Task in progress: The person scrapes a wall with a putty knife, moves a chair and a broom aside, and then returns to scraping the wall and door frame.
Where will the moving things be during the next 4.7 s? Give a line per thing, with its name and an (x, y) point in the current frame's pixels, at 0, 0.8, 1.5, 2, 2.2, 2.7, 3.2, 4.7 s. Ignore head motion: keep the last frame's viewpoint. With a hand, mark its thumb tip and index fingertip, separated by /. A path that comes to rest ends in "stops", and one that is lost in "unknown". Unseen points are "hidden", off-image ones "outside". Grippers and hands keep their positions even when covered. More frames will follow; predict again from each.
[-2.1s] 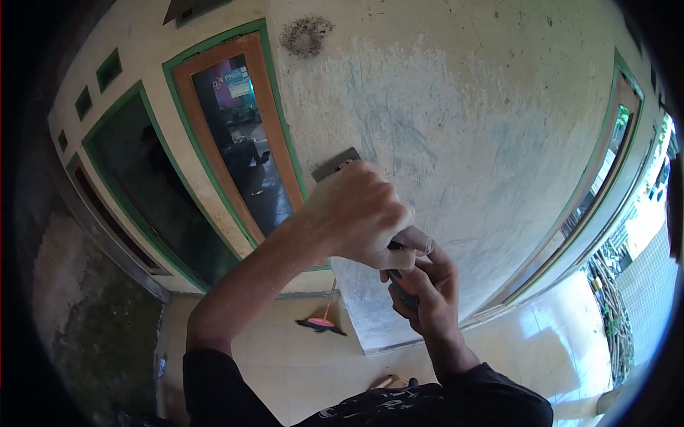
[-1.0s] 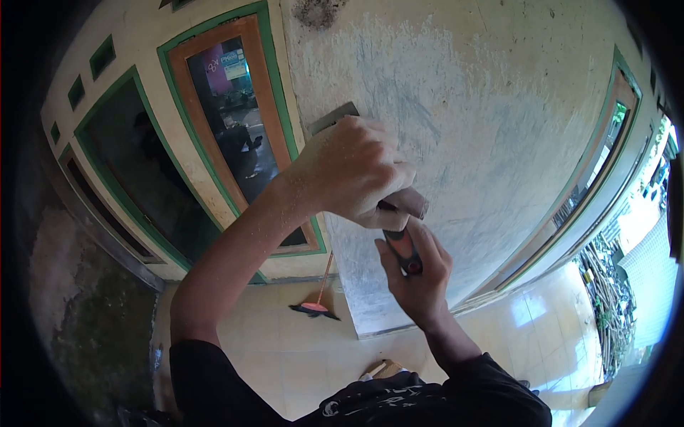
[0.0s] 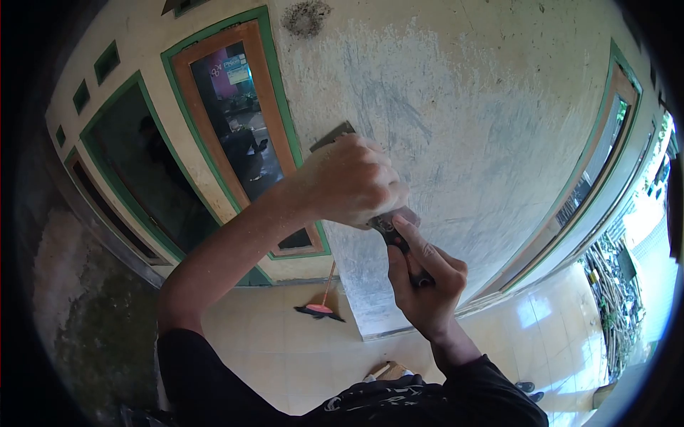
putty knife with black and orange handle: (381, 213) (384, 215) (360, 200) (367, 151) (374, 116) (368, 145) (336, 98) (559, 208)
folded piece of sandpaper: (407, 217) (410, 220) (403, 183) (396, 151) (406, 114) (397, 139) (367, 96) (541, 202)
left hand: (379, 201)/(372, 192) (381, 214)/(375, 201) (354, 188)/(347, 180) (365, 145)/(357, 130) (371, 116)/(365, 97) (361, 142)/(356, 123) (359, 91)/(322, 82) (554, 191)/(549, 194)
right hand: (392, 249)/(401, 212) (397, 252)/(403, 215) (370, 246)/(379, 197) (377, 207)/(386, 150) (390, 177)/(403, 112) (388, 191)/(390, 130) (354, 144)/(354, 84) (559, 239)/(560, 221)

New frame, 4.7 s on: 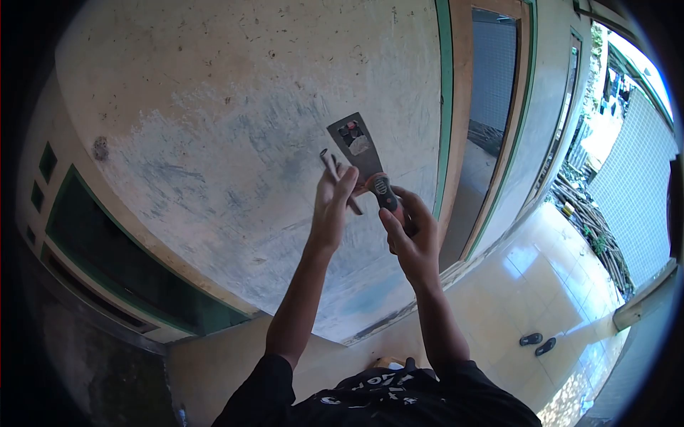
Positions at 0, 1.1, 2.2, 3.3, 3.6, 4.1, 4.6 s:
putty knife with black and orange handle: (375, 176) (381, 153) (376, 125) (365, 140) (345, 144) (293, 137) (272, 169)
left hand: (343, 164)/(362, 165) (354, 123)/(376, 139) (354, 90)/(375, 109) (334, 110)/(359, 125) (317, 113)/(343, 130) (259, 105)/(287, 119) (240, 136)/(263, 150)
right hand: (385, 212)/(391, 190) (393, 180)/(393, 152) (389, 150)/(388, 125) (383, 163)/(375, 134) (362, 173)/(355, 143) (310, 168)/(299, 133) (292, 192)/(276, 164)

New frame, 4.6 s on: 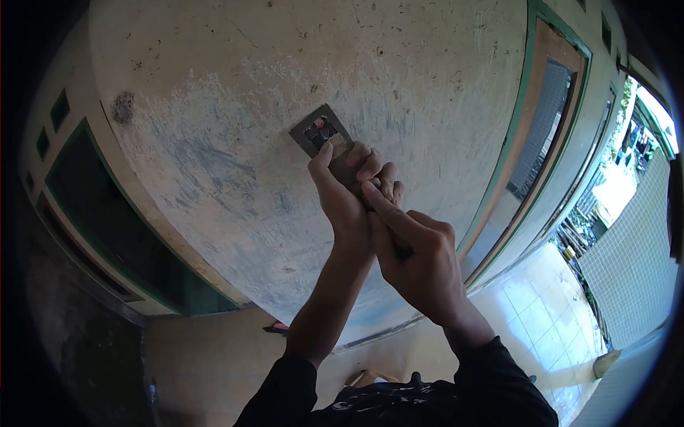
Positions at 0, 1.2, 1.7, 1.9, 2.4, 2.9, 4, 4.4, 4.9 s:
putty knife with black and orange handle: (360, 186) (345, 202) (356, 236) (348, 235) (332, 224) (320, 207) (318, 166) (342, 176) (369, 205)
left hand: (323, 135)/(352, 161) (314, 159)/(340, 182) (320, 190)/(355, 210) (303, 188)/(348, 197) (288, 175)/(331, 190) (271, 166)/(319, 174) (267, 112)/(319, 129) (298, 124)/(345, 143) (337, 153)/(373, 172)
right hand: (380, 218)/(369, 182) (365, 234)/(356, 202) (370, 276)/(368, 238) (363, 272)/(360, 240) (347, 264)/(342, 232) (342, 250)/(331, 218) (340, 211)/(330, 177) (357, 218)/(351, 184) (382, 244)/(377, 210)

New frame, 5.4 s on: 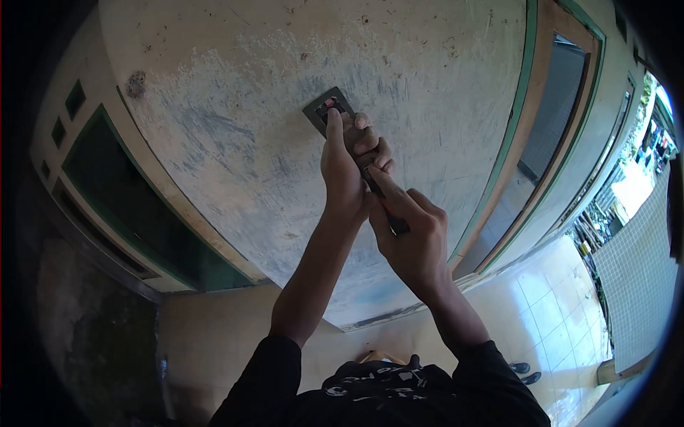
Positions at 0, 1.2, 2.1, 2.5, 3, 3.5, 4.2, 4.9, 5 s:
putty knife with black and orange handle: (362, 165) (333, 144) (401, 154) (390, 154) (380, 158) (359, 163) (356, 175) (346, 154) (340, 128)
folded piece of sandpaper: hidden hidden (378, 128) (437, 162) (414, 174) (387, 185) (381, 194) (369, 177) (365, 151)
left hand: (332, 106)/(363, 125) (296, 90)/(328, 105) (391, 154)/(366, 136) (393, 165)/(420, 141) (377, 166)/(389, 152) (368, 176)/(358, 154) (360, 184)/(352, 165) (346, 159)/(336, 141) (342, 144)/(332, 126)
right hand: (372, 200)/(376, 167) (350, 184)/(342, 153) (416, 188)/(427, 149) (404, 179)/(417, 155) (386, 194)/(409, 156) (363, 199)/(388, 148) (364, 211)/(385, 160) (350, 188)/(373, 135) (349, 170)/(369, 119)

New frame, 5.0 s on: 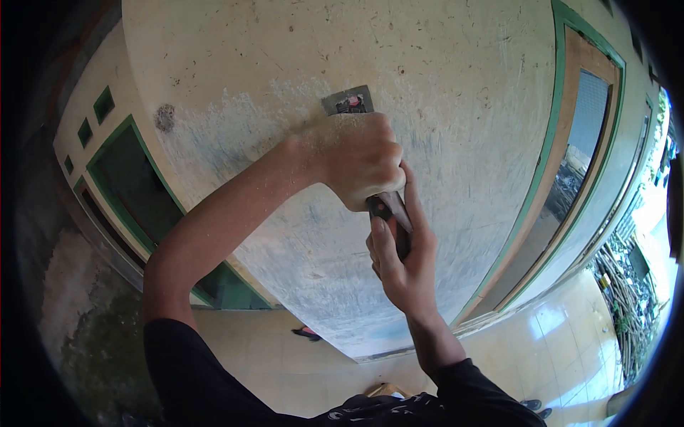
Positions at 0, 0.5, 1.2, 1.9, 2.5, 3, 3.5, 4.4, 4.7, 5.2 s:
putty knife with black and orange handle: (373, 186) (357, 228) (313, 214) (285, 192) (259, 200) (249, 179) (223, 184) (226, 206) (208, 170) (302, 319)
folded piece of sandpaper: (397, 209) (384, 249) (343, 234) (315, 211) (292, 219) (284, 195) (255, 197) (250, 221) (238, 183) (300, 338)
left hand: (375, 201)/(365, 182) (358, 232)/(350, 217) (322, 221)/(310, 202) (298, 207)/(280, 183) (272, 211)/(256, 184) (263, 190)/(249, 162) (243, 188)/(230, 167) (235, 204)/(226, 184) (227, 175)/(212, 153) (298, 325)/(302, 319)
right hand: (380, 232)/(403, 179) (363, 266)/(384, 208) (318, 253)/(340, 188) (282, 233)/(301, 171) (250, 226)/(276, 165) (244, 217)/(266, 154) (218, 224)/(231, 152) (218, 239)/(241, 182) (207, 207)/(215, 141) (312, 354)/(331, 306)

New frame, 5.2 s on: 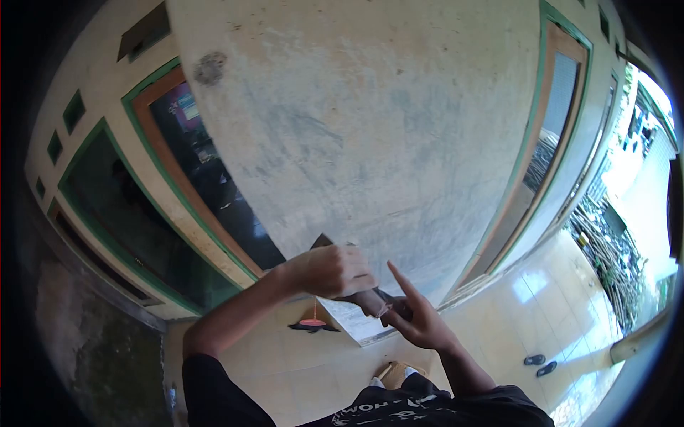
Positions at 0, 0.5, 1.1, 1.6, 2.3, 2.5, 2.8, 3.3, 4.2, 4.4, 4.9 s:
putty knife with black and orange handle: (366, 282) (487, 230) (491, 159) (489, 138) (512, 132) (501, 138) (474, 171) (496, 167) (511, 160) (514, 172) (500, 143)
folded piece of sandpaper: (368, 302) (402, 234) hidden hidden hidden hidden hidden hidden hidden hidden hidden
left hand: (362, 289)/(366, 282) (409, 227)/(409, 248) (461, 120)/(493, 131) (448, 102)/(486, 113) (465, 96)/(506, 110) (463, 92)/(497, 112) (432, 127)/(475, 139) (468, 126)/(494, 149) (480, 122)/(508, 141) (485, 134)/(510, 149) (466, 104)/(498, 124)
right hand: (384, 314)/(392, 262) (484, 261)/(495, 232) (493, 184)/(496, 158) (490, 169)/(493, 140) (520, 159)/(520, 132) (509, 170)/(512, 142) (478, 205)/(480, 179) (496, 192)/(498, 173) (516, 185)/(516, 163) (515, 200)/(519, 174) (505, 169)/(506, 147)

